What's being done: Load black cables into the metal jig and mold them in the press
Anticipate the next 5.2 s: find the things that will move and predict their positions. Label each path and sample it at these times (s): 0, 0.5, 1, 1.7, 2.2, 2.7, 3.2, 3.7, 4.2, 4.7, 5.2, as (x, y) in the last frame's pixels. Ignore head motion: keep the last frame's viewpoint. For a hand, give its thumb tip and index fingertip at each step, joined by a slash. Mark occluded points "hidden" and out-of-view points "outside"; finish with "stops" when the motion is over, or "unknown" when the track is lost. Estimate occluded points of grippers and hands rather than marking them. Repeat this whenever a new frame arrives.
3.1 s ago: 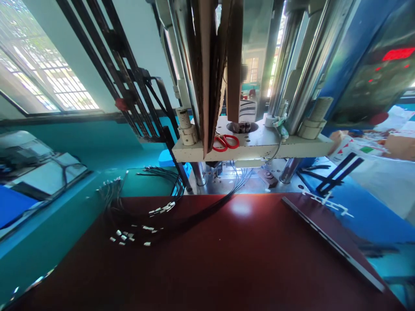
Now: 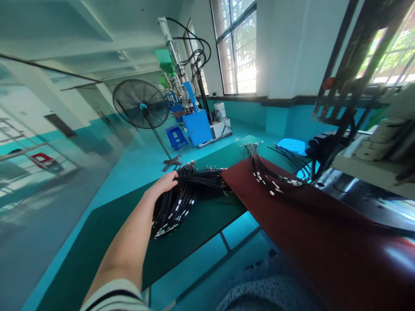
bunch of black cables with metal plugs: (176, 183) (194, 196) (247, 235) (389, 264) outside outside outside outside outside outside outside

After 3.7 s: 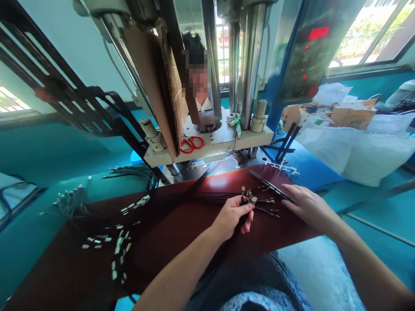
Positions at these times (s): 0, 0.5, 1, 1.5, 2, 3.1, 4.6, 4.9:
long metal jig bar: (272, 187) (272, 194) (253, 190) (248, 190) (250, 191) (248, 192) (244, 194) (245, 192)
bunch of black cables with metal plugs: (220, 251) (220, 255) (222, 256) (222, 252) (225, 247) (223, 245) (221, 241) (219, 238)
left hand: (255, 203)/(252, 207) (259, 211)/(253, 212) (258, 214)/(254, 218) (257, 212)/(254, 214) (256, 208)/(251, 212) (253, 202)/(247, 207) (245, 195)/(242, 201) (235, 185)/(238, 195)
right hand: (281, 201)/(277, 189) (279, 214)/(278, 210) (261, 202)/(254, 203) (257, 203)/(250, 203) (259, 203)/(254, 192) (258, 204)/(252, 193) stops

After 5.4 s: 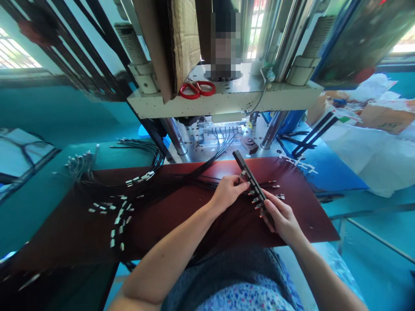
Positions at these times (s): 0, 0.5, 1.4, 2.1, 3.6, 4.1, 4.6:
bunch of black cables with metal plugs: (224, 226) (219, 229) (208, 223) (207, 220) (150, 212) stops
bunch of black cables with molded ends: (189, 175) (189, 175) (189, 175) (189, 175) (205, 170) (207, 170) (219, 167)
left hand: (250, 182)/(248, 189) (236, 172)/(239, 178) (241, 179)/(234, 189) (232, 173)/(229, 180) (218, 158)/(218, 157) (216, 155)/(218, 156) (230, 148)/(233, 158)

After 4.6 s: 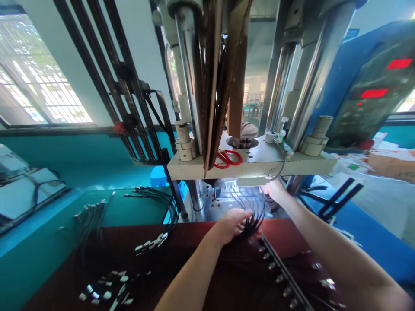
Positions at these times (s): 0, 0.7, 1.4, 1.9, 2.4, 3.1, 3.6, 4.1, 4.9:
long metal jig bar: hidden (268, 193) (300, 233) (290, 228) stops
bunch of black cables with molded ends: (239, 230) (269, 280) (264, 267) (264, 277) (172, 208) (151, 180) (170, 201) (170, 201) (165, 211)
bundle of black cables with white labels: (88, 255) (88, 255) (88, 255) (88, 255) (88, 255) (88, 255) (88, 255) (79, 266) outside
left hand: (254, 212)/(257, 223) (299, 299)/outside (306, 293)/(302, 308) outside (143, 183)/(156, 197) (101, 159)/(112, 158) unknown

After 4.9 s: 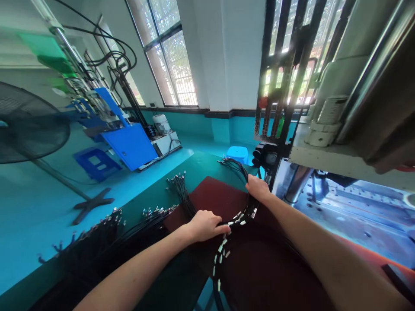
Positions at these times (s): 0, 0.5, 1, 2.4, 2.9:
long metal jig bar: (399, 285) outside outside hidden hidden
bunch of black cables with metal plugs: (259, 226) (259, 226) (278, 248) (398, 287) (395, 286)
bundle of black cables with white labels: (193, 214) (189, 212) (189, 192) stops
left hand: (231, 232)/(217, 228) (226, 225)/(215, 224) outside/(330, 299) outside (414, 259)/outside

